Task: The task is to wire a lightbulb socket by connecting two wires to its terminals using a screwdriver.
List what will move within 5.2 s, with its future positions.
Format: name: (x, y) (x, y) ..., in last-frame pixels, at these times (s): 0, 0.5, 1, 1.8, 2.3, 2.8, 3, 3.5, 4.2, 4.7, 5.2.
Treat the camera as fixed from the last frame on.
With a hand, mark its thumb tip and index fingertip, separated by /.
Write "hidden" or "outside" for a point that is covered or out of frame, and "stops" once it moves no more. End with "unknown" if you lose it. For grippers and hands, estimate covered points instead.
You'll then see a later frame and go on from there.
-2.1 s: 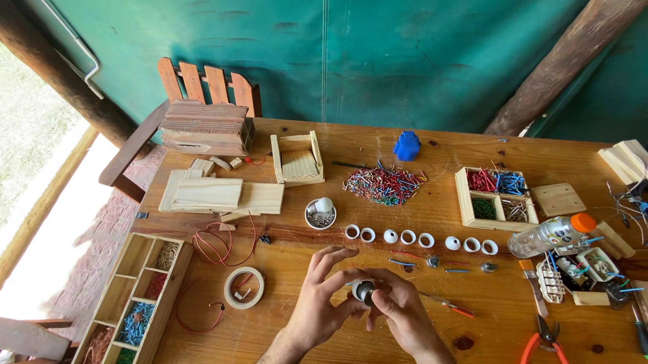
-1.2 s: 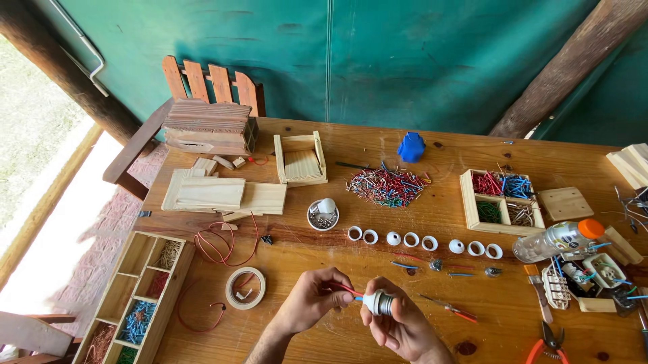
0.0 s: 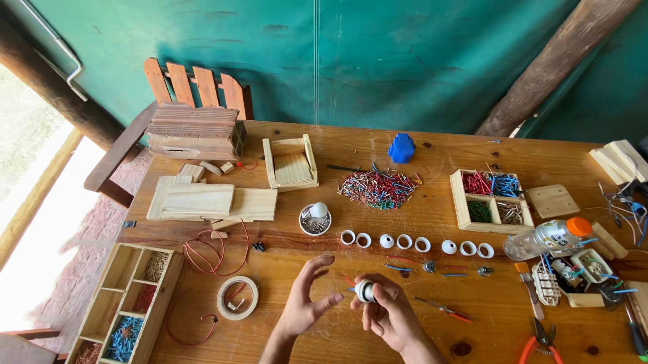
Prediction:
lightbulb socket with white cap and red and blue wires: (366, 291) (351, 290) (346, 295) (323, 287) (320, 282) (339, 283) (341, 284) (342, 294) (346, 303) (347, 302) (352, 303)
white socket ring: (347, 238) (347, 238) (347, 238) (347, 238) (345, 252) (356, 270) (356, 280) (351, 294) (357, 302) (358, 301) (365, 303)
left hand: (342, 296)/(333, 260) (355, 292)/(358, 277) (351, 302)/(354, 287) (334, 297)/(330, 281) (327, 293)/(320, 275) (344, 299)/(333, 281) (344, 299)/(338, 280) (347, 307)/(345, 284) (354, 318)/(347, 296) (355, 315)/(348, 292) (362, 318)/(356, 293)
right hand: (376, 286)/(357, 283) (343, 299)/(343, 284) (345, 302)/(339, 288) (348, 246)/(354, 222) (346, 259)/(341, 246) (361, 283)/(364, 272) (358, 292)/(361, 283) (351, 309)/(341, 282) (359, 294)/(374, 316) (360, 318)/(354, 289) (369, 304)/(371, 311)

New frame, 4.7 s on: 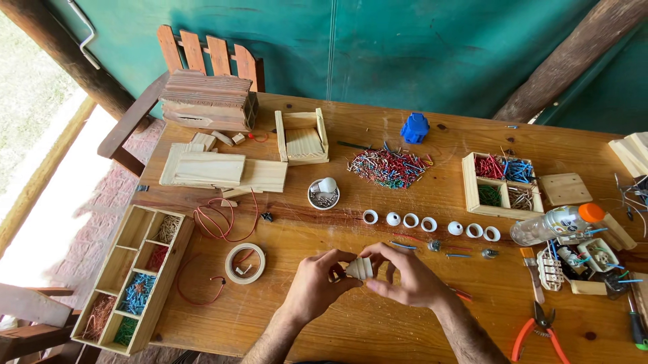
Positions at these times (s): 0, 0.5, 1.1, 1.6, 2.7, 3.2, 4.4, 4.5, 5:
lightbulb socket with white cap and red and blue wires: (353, 270) (358, 271) (357, 271) (360, 274) (361, 276) (360, 281) (361, 283) (362, 285) (352, 287)
white socket ring: (364, 269) (371, 270) (369, 270) (373, 273) (369, 277) (367, 280) (374, 284) (375, 286) (363, 289)
left hand: (360, 282)/(355, 260) (367, 285)/(363, 262) (366, 286)/(362, 263) (369, 286)/(366, 264) (368, 283)/(351, 278) (369, 292)/(349, 281) (368, 298)/(349, 285) (372, 298)/(350, 286) (357, 292)/(350, 278)
right hand: (365, 285)/(361, 258) (376, 270)/(376, 280) (373, 268)/(382, 278) (370, 271)/(373, 279) (366, 275)/(372, 271) (363, 276)/(385, 284) (369, 296)/(372, 280) (373, 297)/(376, 288) (355, 303)/(370, 277)

